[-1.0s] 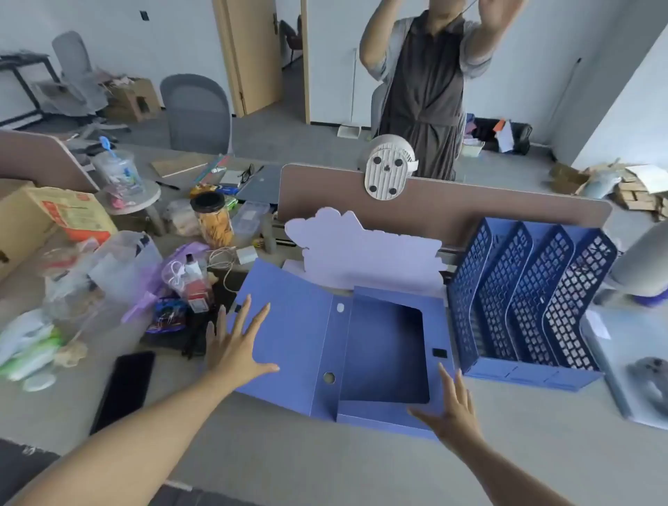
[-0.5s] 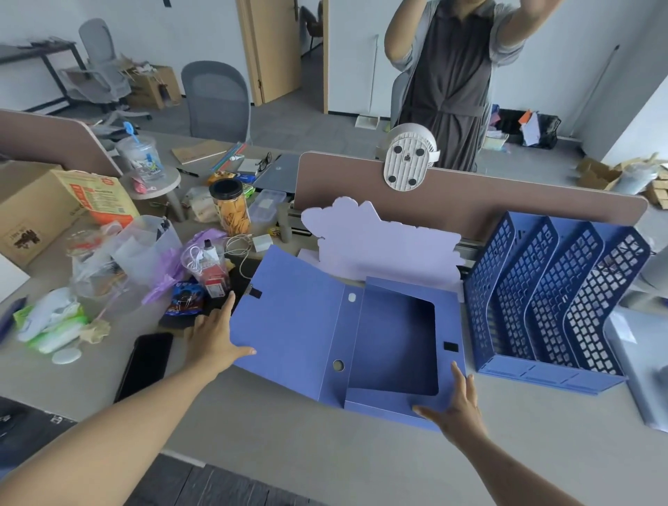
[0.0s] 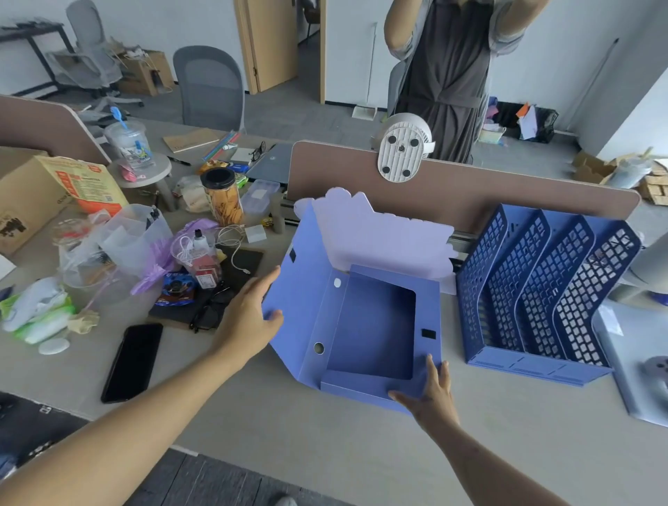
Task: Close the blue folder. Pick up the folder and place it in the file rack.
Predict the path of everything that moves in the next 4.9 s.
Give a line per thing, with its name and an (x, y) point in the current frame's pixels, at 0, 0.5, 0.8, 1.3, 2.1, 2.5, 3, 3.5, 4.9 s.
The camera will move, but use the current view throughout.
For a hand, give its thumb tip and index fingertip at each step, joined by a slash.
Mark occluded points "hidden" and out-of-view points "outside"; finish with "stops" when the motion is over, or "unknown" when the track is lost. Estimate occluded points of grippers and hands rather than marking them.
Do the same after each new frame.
blue box folder: (353, 323) (377, 325) (378, 321) (386, 331) (393, 338) (390, 338) (387, 338) (413, 282) (599, 264)
left hand: (276, 311)/(276, 267) (367, 305)/(362, 282) (369, 323)/(344, 299) (377, 351)/(340, 309) (386, 360)/(354, 310) (362, 340)/(357, 307) (361, 348)/(347, 299) (376, 299)/(367, 241) (622, 220)/(588, 225)
right hand: (389, 392)/(430, 353) (408, 319)/(418, 301) (396, 311)/(417, 291) (419, 370)/(439, 331) (424, 389)/(444, 356) (437, 366)/(440, 336) (420, 370)/(433, 353) (470, 306)/(475, 307) (627, 271)/outside

